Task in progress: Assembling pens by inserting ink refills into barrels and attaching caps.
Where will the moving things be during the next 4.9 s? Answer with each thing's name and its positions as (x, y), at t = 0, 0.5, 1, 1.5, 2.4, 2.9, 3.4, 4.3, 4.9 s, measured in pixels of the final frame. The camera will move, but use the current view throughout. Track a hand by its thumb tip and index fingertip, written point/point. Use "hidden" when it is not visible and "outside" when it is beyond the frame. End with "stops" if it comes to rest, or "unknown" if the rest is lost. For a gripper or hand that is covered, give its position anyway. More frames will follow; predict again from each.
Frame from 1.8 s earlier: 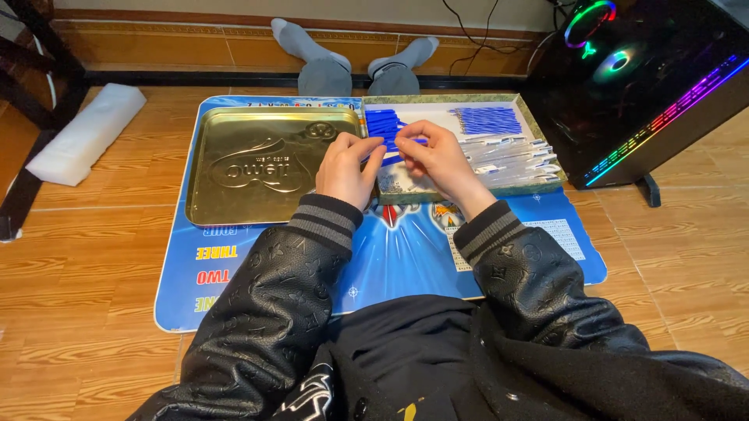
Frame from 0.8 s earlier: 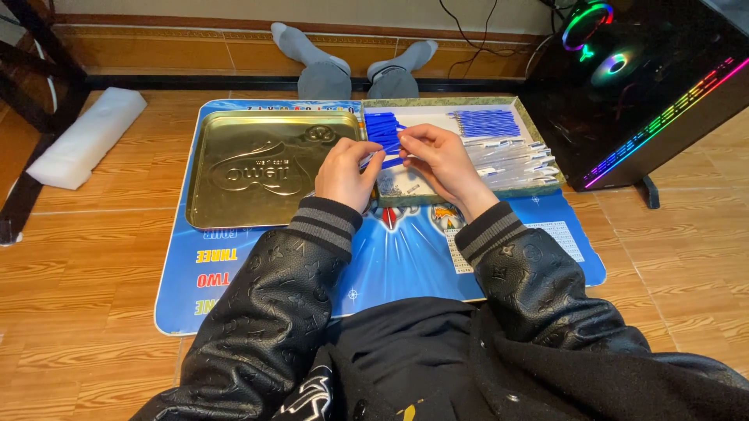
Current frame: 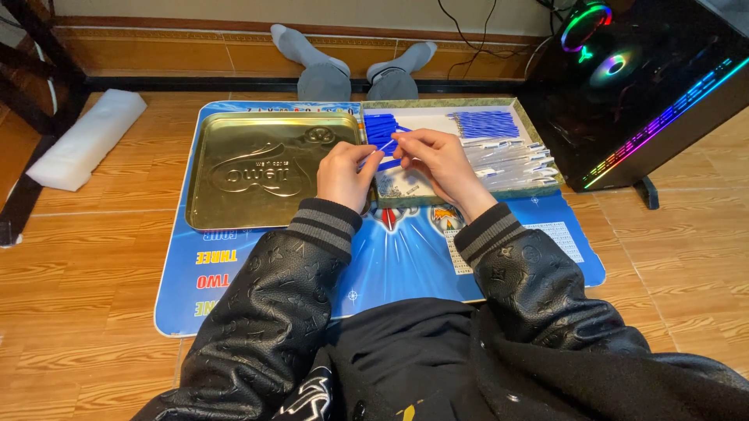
clear pen barrel with white clip: (365, 161) (374, 170) (354, 129) (348, 153) (335, 155) (328, 136) (335, 131) (347, 122) (348, 125)
blue pen cap: (386, 145) (367, 134) (347, 122) (327, 110) (327, 113) (328, 115) hidden hidden hidden
left hand: (377, 154)/(374, 150) (377, 152)/(372, 148) (363, 134)/(350, 117) (332, 122)/(322, 102) (325, 121)/(316, 127) (332, 149)/(334, 130) (324, 147)/(327, 137) (351, 144)/(353, 133) (353, 148)/(356, 138)
right hand: (400, 139)/(395, 136) (393, 148)/(382, 165) (410, 131)/(395, 128) (411, 131)/(395, 131) (411, 131)/(396, 132) (412, 131)/(396, 132) (411, 130)/(396, 132) (407, 130)/(392, 132) (464, 157)/(465, 148)

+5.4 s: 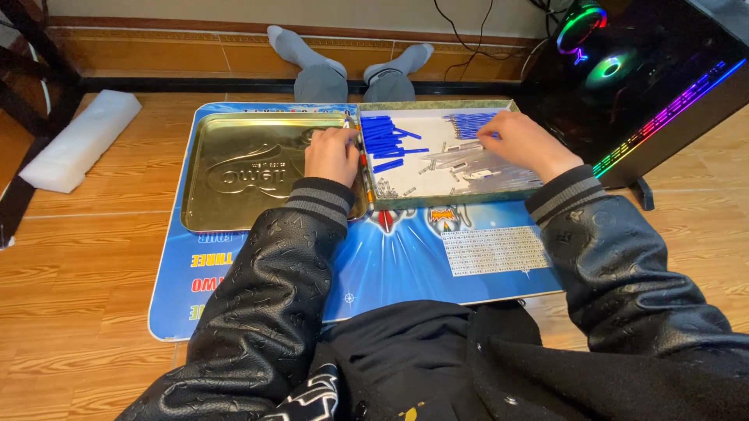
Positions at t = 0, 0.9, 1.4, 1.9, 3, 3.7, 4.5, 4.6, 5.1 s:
clear pen barrel with white clip: hidden (401, 127) (374, 128) (370, 126) (366, 141) stops
left hand: (350, 146)/(356, 135) (385, 136)/(378, 113) (369, 132)/(367, 126) (362, 133)/(365, 125) (377, 136)/(376, 131) stops
right hand: (483, 140)/(480, 139) (418, 131)/(411, 129) (415, 155)/(413, 148) (427, 150)/(416, 146) (391, 128)/(388, 120) (381, 128)/(381, 122) (480, 126)/(483, 123) (483, 130)/(485, 125) (486, 135)/(491, 134)

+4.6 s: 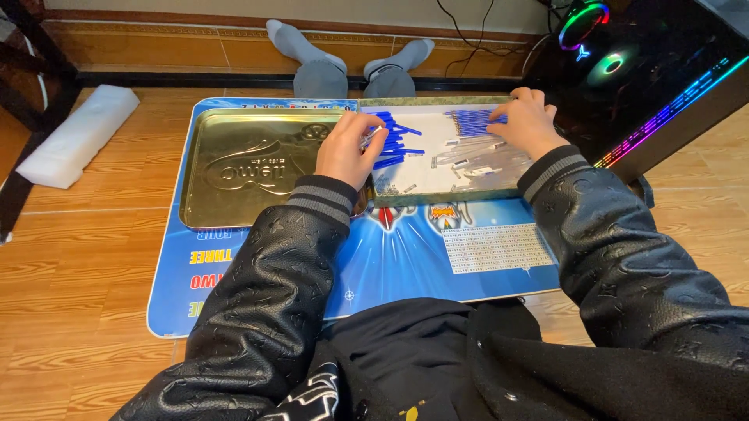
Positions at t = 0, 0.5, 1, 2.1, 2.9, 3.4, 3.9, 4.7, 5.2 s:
thin blue ink refill: hidden hidden (472, 93) (408, 118) hidden hidden hidden hidden hidden
blue pen cap: hidden hidden hidden hidden hidden hidden (389, 124) (398, 108) (392, 120)
right hand: (487, 127)/(490, 122) (490, 132)/(495, 130) (489, 103)/(488, 103) (423, 114)/(421, 115) (398, 141)/(394, 134) (397, 142)/(398, 136) (401, 129)/(398, 123) (408, 106)/(406, 99) (403, 112)/(400, 109)

